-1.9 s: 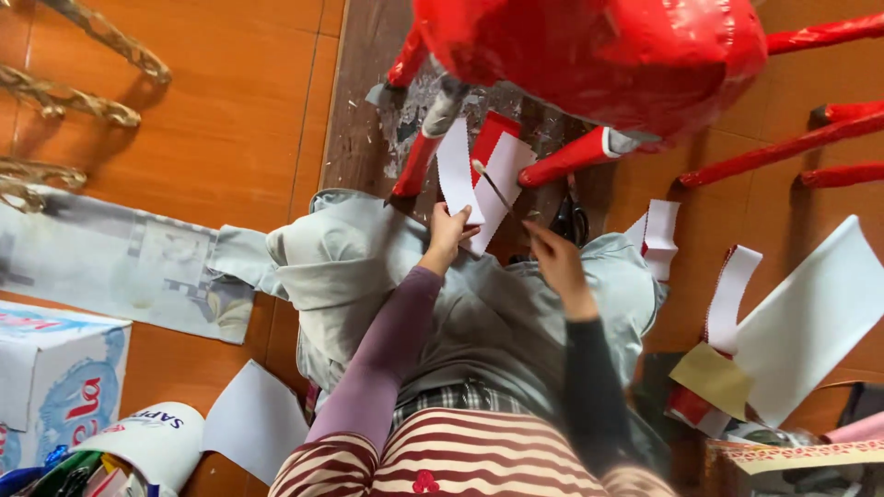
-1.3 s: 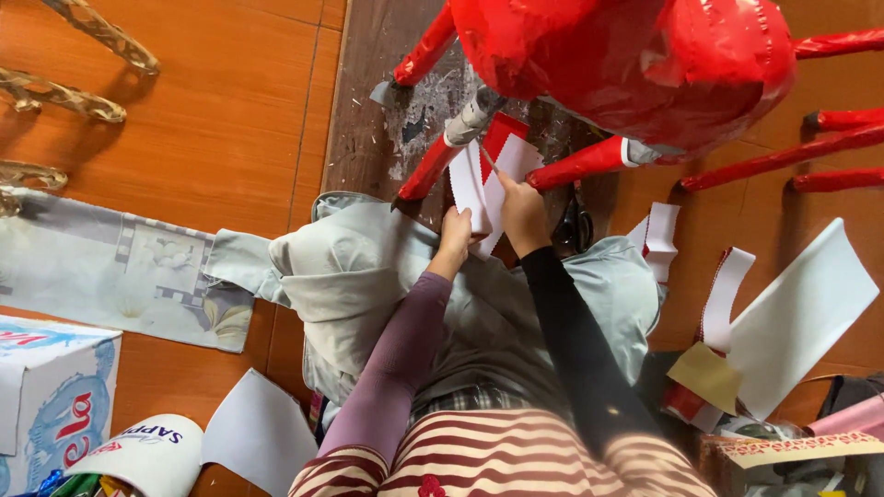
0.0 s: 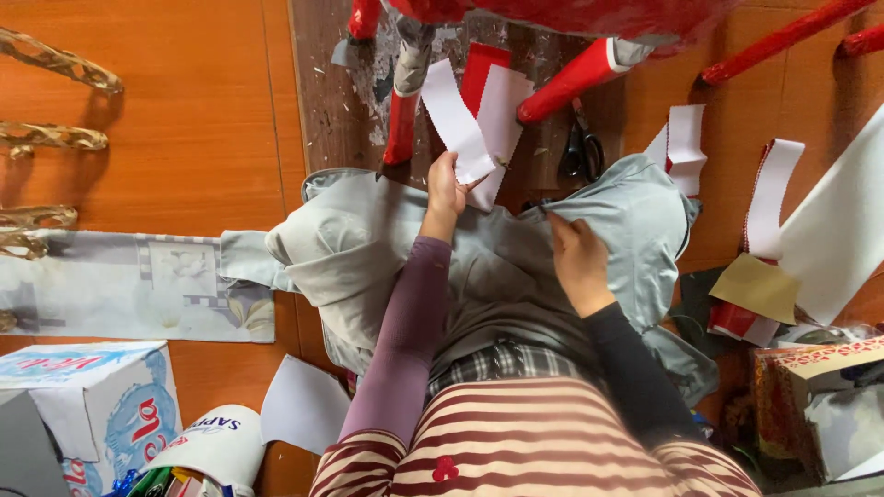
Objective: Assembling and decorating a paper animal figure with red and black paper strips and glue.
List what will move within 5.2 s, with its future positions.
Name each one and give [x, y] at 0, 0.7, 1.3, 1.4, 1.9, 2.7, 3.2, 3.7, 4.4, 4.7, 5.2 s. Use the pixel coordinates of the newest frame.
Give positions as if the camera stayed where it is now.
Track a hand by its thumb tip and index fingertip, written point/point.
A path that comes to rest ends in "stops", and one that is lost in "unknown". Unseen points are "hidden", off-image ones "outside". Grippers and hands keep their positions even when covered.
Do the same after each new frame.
red paper horse figure: [580, 17] [580, 17] [580, 17] [580, 17] outside outside outside outside outside outside outside
long red and white paper strip: [457, 121] [497, 159] [456, 53] [464, 54] [488, 72] [453, 25] [478, 95] [532, 72] [488, 71] [484, 72] [478, 65]
left hand: [454, 151]/[466, 143] [478, 157]/[502, 156] [478, 89]/[451, 53] [479, 78]/[440, 35] [501, 89]/[477, 55] [501, 92]/[483, 63] [464, 131]/[449, 126] [498, 82]/[475, 30] [507, 77]/[491, 63] [504, 79]/[481, 30] [486, 85]/[468, 50]
right hand: [556, 228]/[550, 213] [530, 112]/[497, 101] [504, 57]/[495, 50] [515, 40]/[504, 26] [515, 66]/[496, 66] [480, 80]/[476, 59] [466, 111]/[531, 28] [542, 87]/[547, 69] [504, 75]/[512, 74] [499, 64]/[502, 56] [496, 61]/[493, 23]

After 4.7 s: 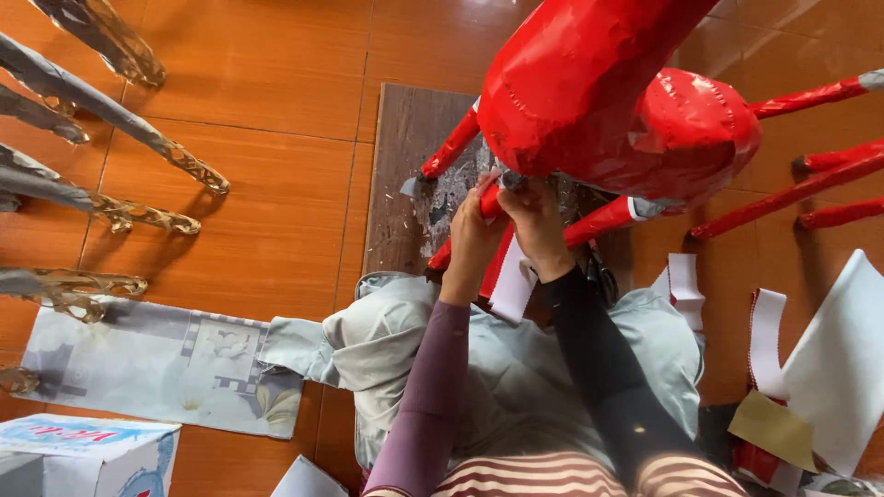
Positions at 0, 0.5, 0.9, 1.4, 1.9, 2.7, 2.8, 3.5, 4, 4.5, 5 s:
red paper horse figure: [615, 117] [611, 114] [601, 110] [612, 112] [617, 102] [586, 148] [575, 147] [557, 122] [513, 150] [575, 108] [444, 83]
long red and white paper strip: [490, 199] [487, 191] [485, 183] [485, 189] [492, 177] hidden hidden [448, 189] [426, 191] [417, 85] [367, 63]
left hand: [504, 205]/[490, 173] [493, 204]/[483, 180] [493, 203]/[489, 180] [494, 208]/[466, 190] [473, 178]/[456, 145] [511, 225]/[500, 205] [503, 220]/[489, 209] [451, 199]/[404, 161] [433, 245]/[412, 208] [413, 202]/[388, 172] [326, 136]/[284, 107]
right hand: [502, 194]/[504, 190] [500, 190]/[499, 168] [500, 186]/[496, 161] [495, 170]/[487, 170] [482, 211]/[494, 163] [366, 249]/[360, 223] [343, 255]/[337, 224] [453, 258]/[453, 229] [547, 251]/[563, 222] [518, 242]/[527, 214] [469, 220]/[458, 212]

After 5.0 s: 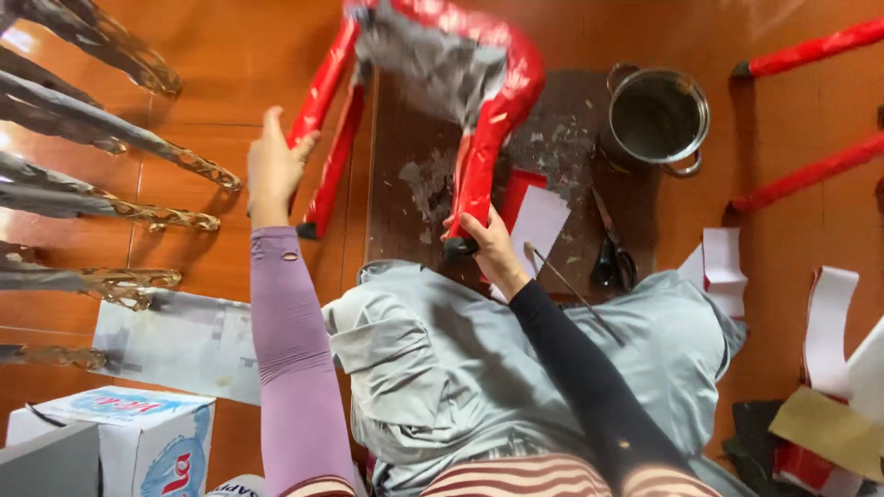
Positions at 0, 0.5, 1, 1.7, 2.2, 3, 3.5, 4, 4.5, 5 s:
red paper horse figure: [442, 55] [434, 174] stops
thin glue brush: [569, 290] [534, 269] [521, 267] hidden hidden [613, 193] stops
long red and white paper strip: [338, 55] [321, 84] hidden hidden hidden hidden hidden hidden hidden hidden
white paper sheet: [301, 474] [301, 474] [301, 474] [301, 474] outside [381, 363] [483, 443] [490, 370] [472, 344] [373, 310]
left hand: [317, 134]/[275, 108] [346, 197]/[323, 180] [528, 408]/[524, 403] [262, 428]/[263, 429] [266, 478]/[242, 479] [335, 363]/[342, 335] [457, 416]/[453, 408] [418, 336]/[432, 330] [488, 366]/[464, 320] [385, 319]/[388, 323]
right hand: [466, 214]/[460, 203] [539, 291]/[548, 270] [564, 290]/[563, 277] [546, 201]/[532, 178] [464, 290]/[462, 280] [405, 365]/[396, 344] [461, 416]/[467, 411] [559, 322]/[536, 332] [496, 319]/[506, 304] [460, 288]/[453, 270]

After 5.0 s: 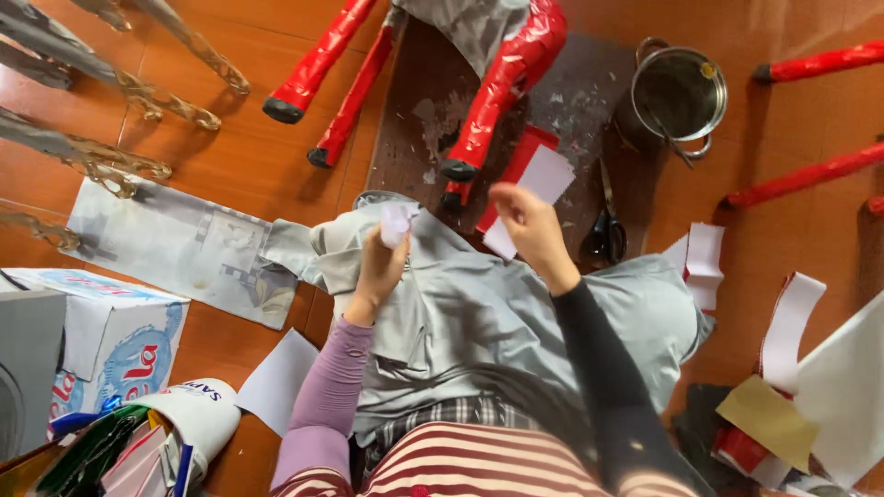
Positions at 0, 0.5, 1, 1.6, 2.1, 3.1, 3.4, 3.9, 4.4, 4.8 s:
red paper horse figure: [483, 25] outside [461, 37] [493, 91] [520, 91] [532, 104] [529, 101] [526, 98] [521, 100] [470, 95]
white paper sheet: [396, 224] [351, 220] [352, 227] [547, 190] [548, 182] [546, 179] hidden hidden hidden hidden
left hand: [408, 233]/[410, 239] [362, 228]/[385, 235] [359, 233]/[369, 222] [506, 191]/[511, 173] [499, 183]/[498, 168] [496, 181]/[501, 168] [509, 171]/[502, 170] [490, 171]/[491, 166] [510, 180]/[512, 163] [503, 135]/[522, 103]
right hand: [490, 209]/[486, 191] [440, 119]/[433, 80] [593, 185]/[618, 141] [618, 251]/[626, 212] [619, 241]/[626, 207] [615, 242]/[618, 204] [619, 240]/[621, 204] [611, 238]/[615, 204] [615, 237]/[620, 201] [614, 244]/[617, 207]

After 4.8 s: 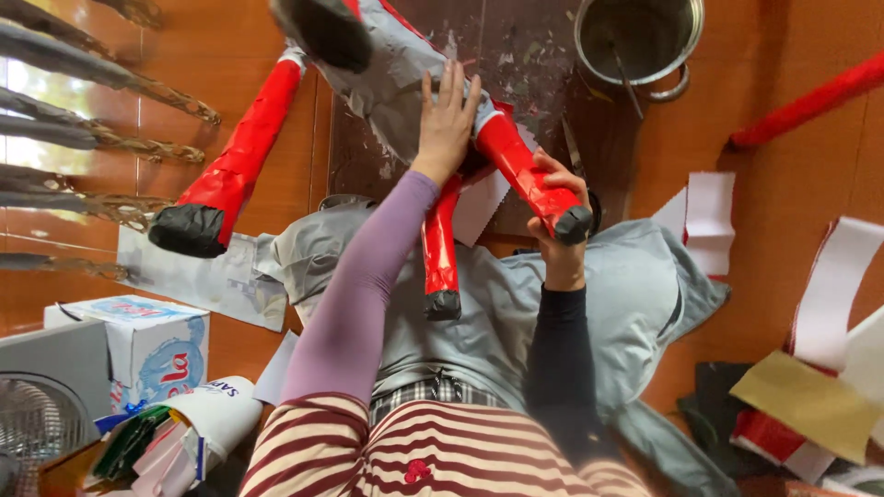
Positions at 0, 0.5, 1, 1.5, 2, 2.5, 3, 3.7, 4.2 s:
red paper horse figure: [401, 83] [370, 69] [285, 22] [342, 3] stops
stack of short red and white paper pieces: [709, 222] [709, 222] [709, 222] [709, 222] [787, 190] [776, 209] [781, 209] [759, 193] [780, 209]
short red and white paper piece: hidden hidden hidden hidden hidden hidden hidden [656, 205] [571, 181]
left hand: [464, 112]/[473, 73] [464, 155]/[457, 90] [329, 187]/[320, 171] [459, 184]/[466, 181] [529, 242]/[532, 221] [523, 232]/[527, 214] [522, 231]/[526, 218] [545, 224]/[567, 191] [535, 191]/[543, 183]
right hand: [527, 226]/[544, 180] [518, 221]/[539, 165] [361, 131]/[339, 90] [523, 171]/[515, 152] [792, 213]/[871, 199] [801, 231]/[829, 222] [770, 236]/[836, 215] [700, 213]/[694, 201] [660, 184]/[654, 173]

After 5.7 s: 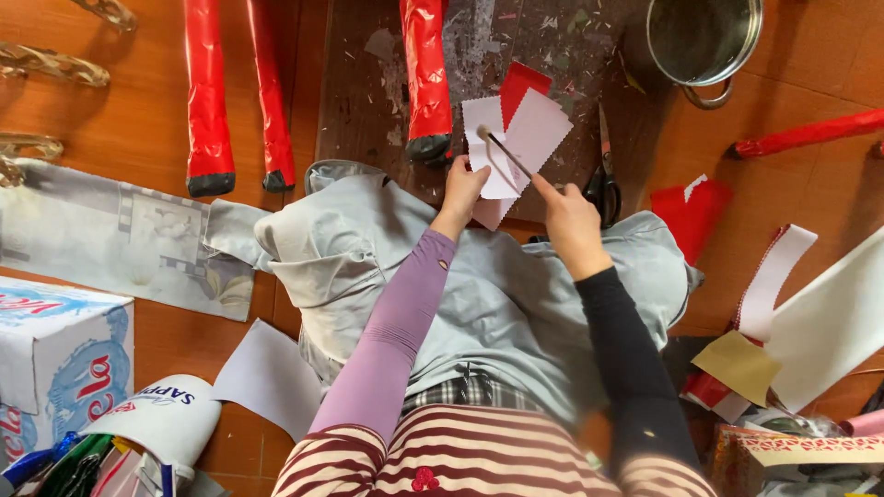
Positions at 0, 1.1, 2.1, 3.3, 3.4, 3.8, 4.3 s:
red paper horse figure: [417, 34] [417, 34] [417, 34] [417, 34] [417, 34] outside outside
thin glue brush: [511, 157] [510, 217] [505, 140] [794, 68] stops
short red and white paper piece: [490, 145] [479, 140] [481, 145] [548, 161] [574, 159] [611, 237] [572, 290]
left hand: [489, 166]/[478, 155] [468, 161]/[476, 161] [469, 166]/[475, 168] [513, 147]/[535, 145] [527, 131]/[516, 107] [422, 31]/outside [467, 22]/outside
right hand: [556, 199]/[535, 173] [547, 276]/[534, 248] [521, 191]/[511, 166] [584, 195]/[583, 185] [619, 189]/[625, 182] [630, 261]/[631, 256] [591, 304]/[594, 301]

